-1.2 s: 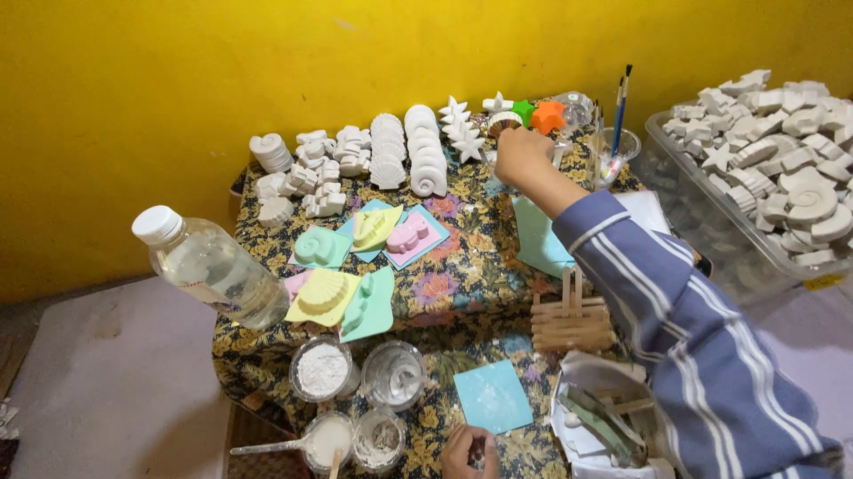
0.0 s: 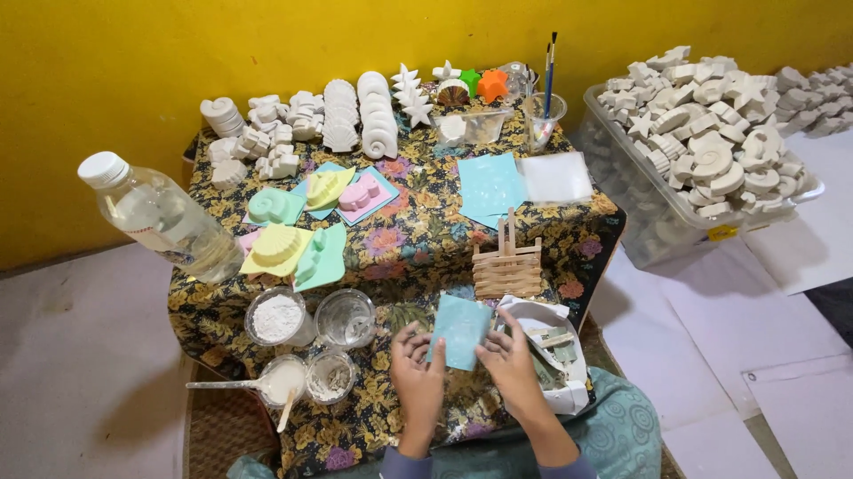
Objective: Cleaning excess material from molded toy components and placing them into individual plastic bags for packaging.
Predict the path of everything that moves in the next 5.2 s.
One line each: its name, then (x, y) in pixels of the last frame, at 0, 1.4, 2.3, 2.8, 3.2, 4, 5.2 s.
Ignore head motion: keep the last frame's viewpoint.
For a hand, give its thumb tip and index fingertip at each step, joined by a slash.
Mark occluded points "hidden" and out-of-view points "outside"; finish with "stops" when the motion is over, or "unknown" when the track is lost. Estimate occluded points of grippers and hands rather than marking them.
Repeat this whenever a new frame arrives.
powder-stained light blue square card: (460, 331) (514, 175) (492, 187) stops
left hand: (441, 343)/(420, 326) (467, 407)/(421, 376) (440, 426)/(391, 393) (474, 423)/(419, 386) (455, 371)/(416, 337) (398, 467)/(401, 448) (422, 374)/(413, 355)
right hand: (475, 347)/(499, 309) (530, 183)/(556, 175) (454, 345)/(448, 311) (453, 372)/(453, 373) (456, 338)/(454, 317) (374, 467)/(355, 433) (355, 175)/(374, 172)

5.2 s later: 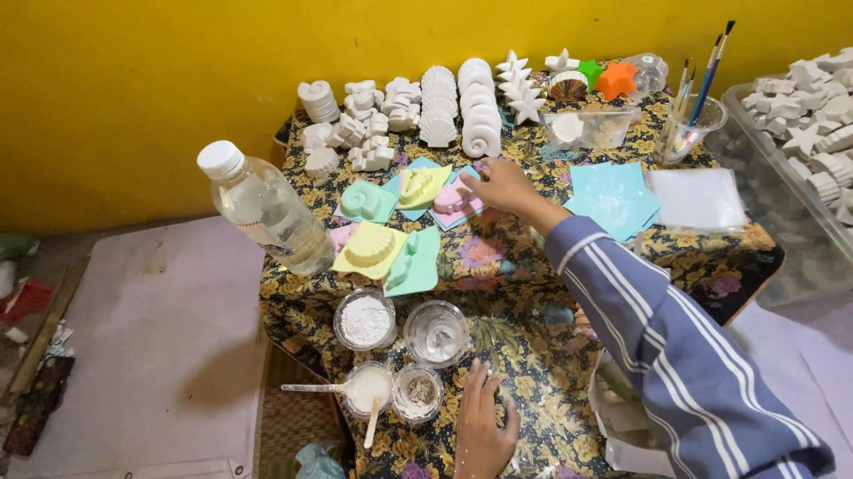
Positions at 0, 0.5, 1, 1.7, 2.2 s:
pink silicone mold: (453, 200) (456, 200) (498, 255) (507, 367) (555, 370)
light blue backing card: (460, 204) (465, 204) (506, 258) (493, 370) (502, 370)
left hand: (512, 401)/(502, 378) (512, 400)/(503, 381) (514, 398)/(505, 382) (507, 389)/(520, 381) (478, 392)/(495, 392)
right hand: (457, 175)/(475, 172) (444, 193)/(484, 176) (505, 254)/(515, 240) (517, 394)/(521, 350) (587, 369)/(548, 350)

